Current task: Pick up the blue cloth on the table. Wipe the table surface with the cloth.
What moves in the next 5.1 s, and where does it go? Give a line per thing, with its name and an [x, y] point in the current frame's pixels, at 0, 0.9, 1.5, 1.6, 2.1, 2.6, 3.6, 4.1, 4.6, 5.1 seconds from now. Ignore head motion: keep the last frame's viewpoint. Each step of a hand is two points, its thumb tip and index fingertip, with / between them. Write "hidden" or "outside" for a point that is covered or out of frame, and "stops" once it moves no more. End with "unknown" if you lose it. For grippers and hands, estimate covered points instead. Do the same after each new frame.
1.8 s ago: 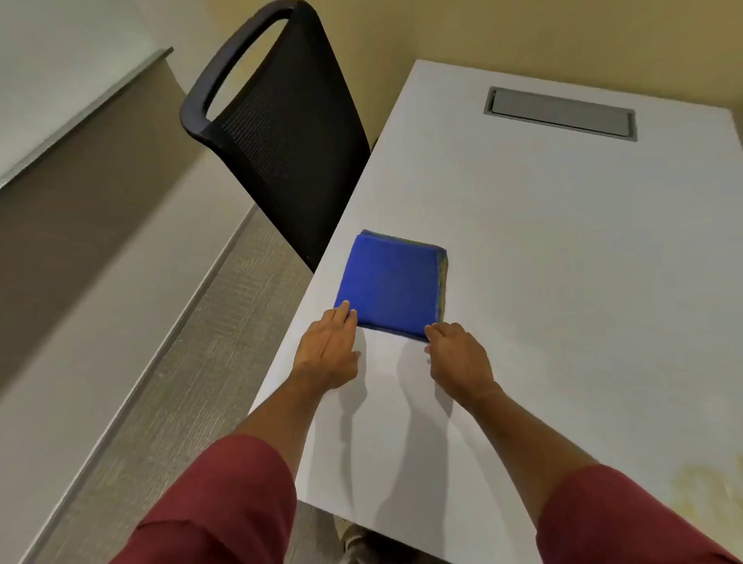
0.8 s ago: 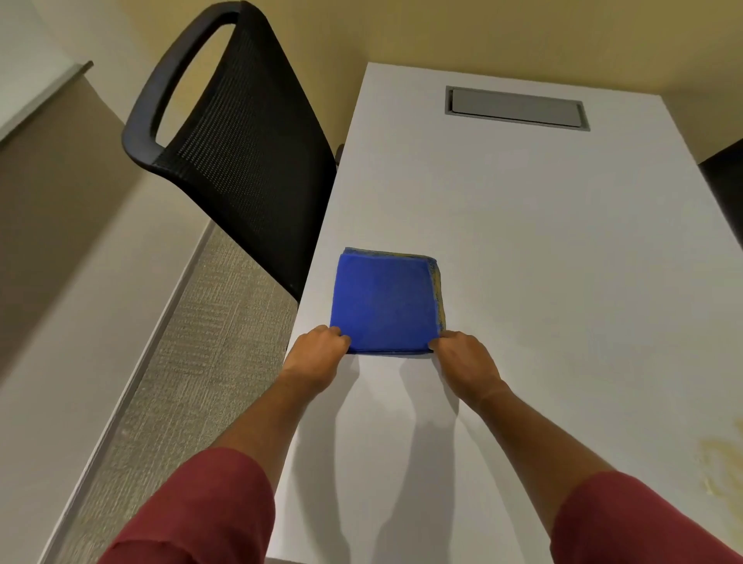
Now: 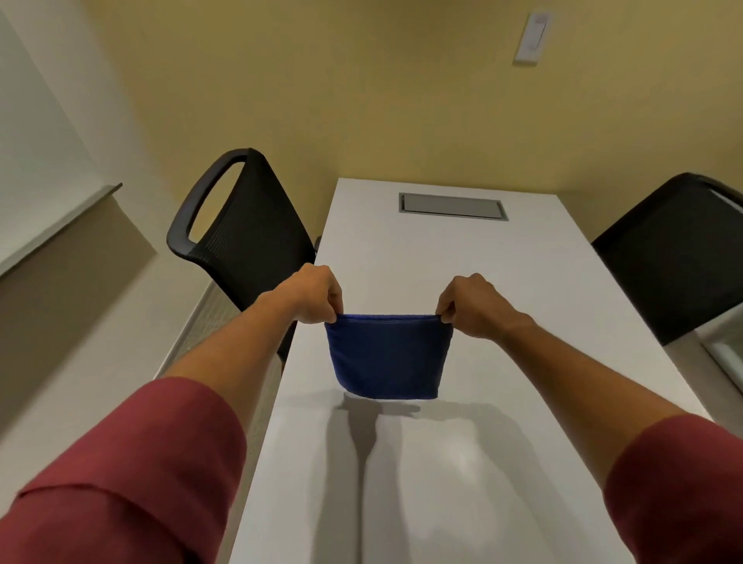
folded blue cloth: [389, 355] [675, 472] outside outside [722, 397] [697, 465] [655, 459] [646, 458] [716, 551] [738, 541]
left hand: [329, 317]/[339, 318] [602, 406]/[619, 410] outside [735, 428]/outside [671, 366]/[677, 365] [647, 507]/[643, 506] [579, 479]/[555, 440] [579, 477]/[554, 440] [581, 479]/[558, 443] [588, 480]/[558, 441]
right hand: [452, 312]/[440, 312] outside outside outside outside outside [601, 458]/[599, 418] [600, 458]/[595, 422] outside/[635, 509] [669, 541]/[653, 485]

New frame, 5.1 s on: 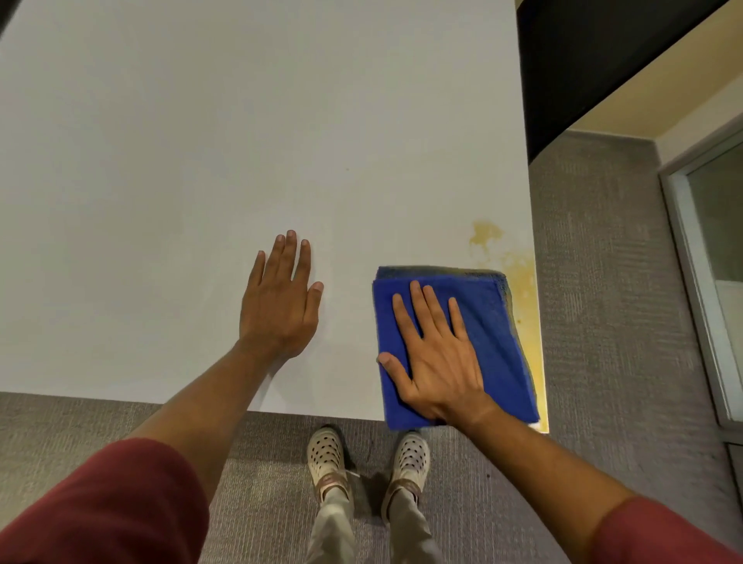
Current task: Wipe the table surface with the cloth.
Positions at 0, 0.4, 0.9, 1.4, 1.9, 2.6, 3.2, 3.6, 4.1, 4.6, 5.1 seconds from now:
folded blue cloth: [452, 345] [434, 298] [461, 291] [481, 254] [508, 276] [515, 373] [513, 313] [508, 376] [472, 393] [433, 385] [490, 393]
left hand: [316, 283]/[299, 240] [314, 283]/[300, 239] [353, 271]/[340, 226] [353, 270]/[339, 226] [353, 271]/[340, 227] [359, 282]/[333, 241] [357, 283]/[333, 239] [333, 341]/[316, 289] [335, 358]/[317, 305] stops
right hand: [383, 345]/[401, 290] [365, 316]/[384, 263] [396, 295]/[419, 240] [423, 253]/[453, 205] [465, 271]/[493, 227] [486, 364]/[513, 322] [488, 307]/[517, 272] [483, 373]/[517, 332] [417, 425]/[433, 368] [387, 413]/[399, 365] [446, 417]/[463, 372]

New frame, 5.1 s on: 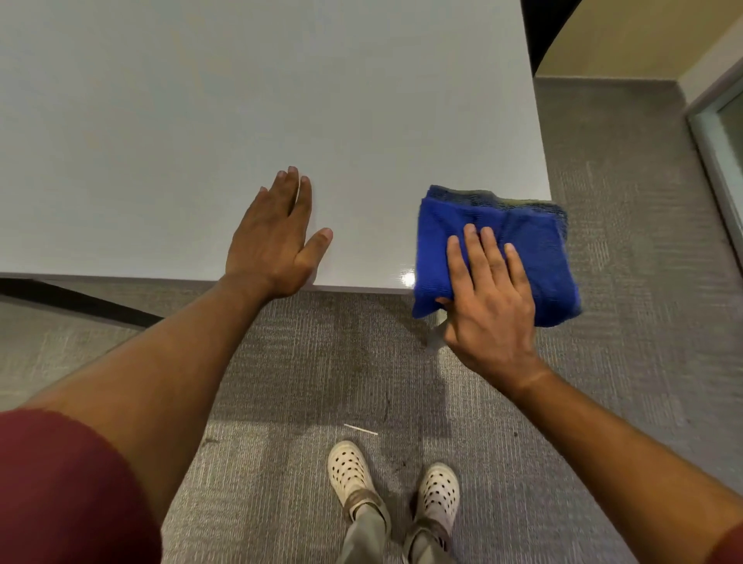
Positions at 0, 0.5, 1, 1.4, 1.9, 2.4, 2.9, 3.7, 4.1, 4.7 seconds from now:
folded blue cloth: [495, 256] [490, 256] [435, 257] [505, 263] [506, 249] [507, 157] [504, 173] [499, 141] [503, 140] [502, 242]
left hand: [324, 228]/[301, 177] [324, 230]/[302, 178] [322, 230]/[302, 179] [325, 230]/[301, 179] [335, 183]/[317, 137] [345, 117]/[322, 82] [349, 115]/[326, 82] [350, 115]/[326, 81] [347, 119]/[326, 80] [327, 140]/[305, 99]
right hand: [448, 293]/[462, 236] [458, 294]/[470, 239] [399, 293]/[394, 239] [469, 286]/[533, 241] [520, 227]/[569, 218] [528, 122]/[529, 137] [522, 143]/[550, 131] [514, 104]/[543, 91] [515, 117]/[544, 102] [488, 231]/[536, 207]

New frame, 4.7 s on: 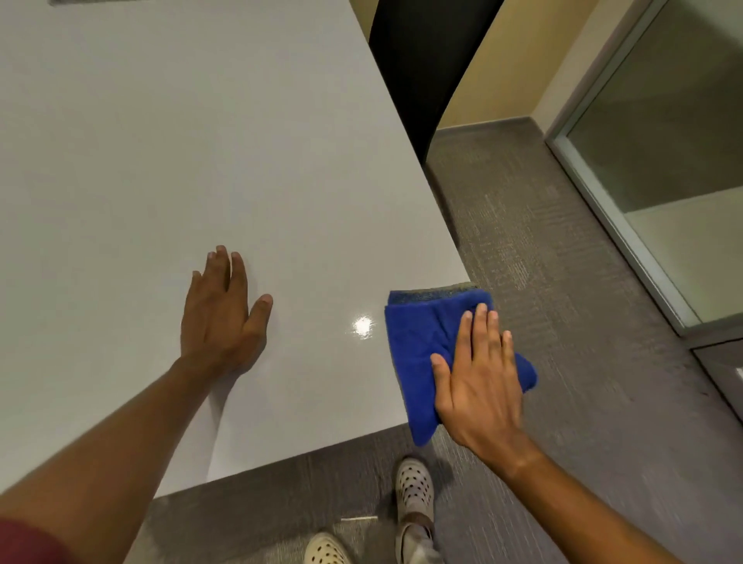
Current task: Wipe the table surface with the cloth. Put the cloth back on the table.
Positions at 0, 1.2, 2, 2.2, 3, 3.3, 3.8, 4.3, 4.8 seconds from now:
folded blue cloth: [450, 355] [366, 324] [423, 336] [410, 299] [432, 250] [452, 316] [414, 372] stops
left hand: [263, 296]/[230, 256] [250, 291]/[220, 250] [262, 325]/[225, 283] [265, 323]/[227, 281] [267, 323]/[222, 283] [267, 332]/[224, 288] [322, 415]/[288, 357] [346, 479]/[334, 475] [356, 452]/[352, 450]
right hand: [436, 352]/[469, 313] [337, 320]/[363, 274] [347, 346]/[351, 295] [338, 308]/[341, 264] [412, 242]/[425, 209] [428, 308]/[451, 267] [339, 392]/[357, 329] [497, 405]/[493, 391] [476, 427]/[473, 415]

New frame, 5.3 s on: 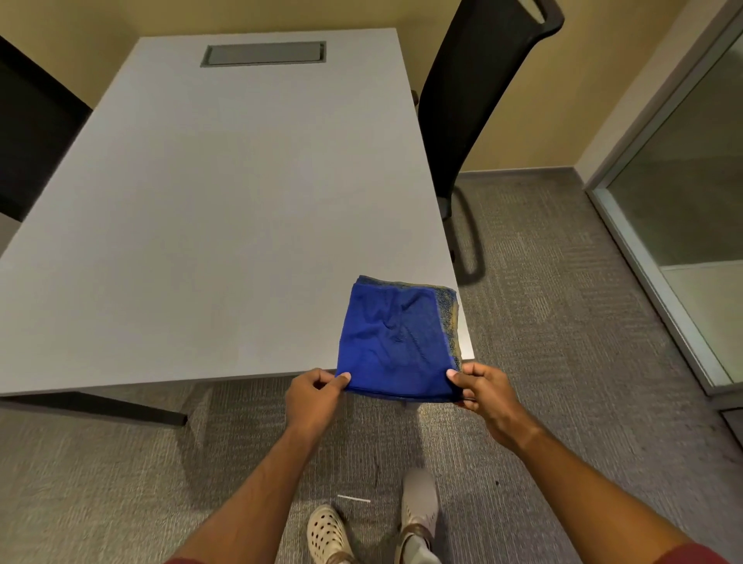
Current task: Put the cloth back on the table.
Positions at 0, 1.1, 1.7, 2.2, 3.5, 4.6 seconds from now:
folded blue cloth: [399, 341] [400, 313] [376, 250] [264, 174] outside [48, 155]
left hand: [343, 376]/[342, 389] [340, 335]/[343, 320] [291, 213]/[284, 201] [109, 110]/[100, 108] outside outside
right hand: [447, 377]/[458, 383] [456, 336]/[453, 326] [454, 188]/[451, 188] [362, 49]/[356, 52] [15, 81]/[9, 80] [102, 145]/[103, 150]

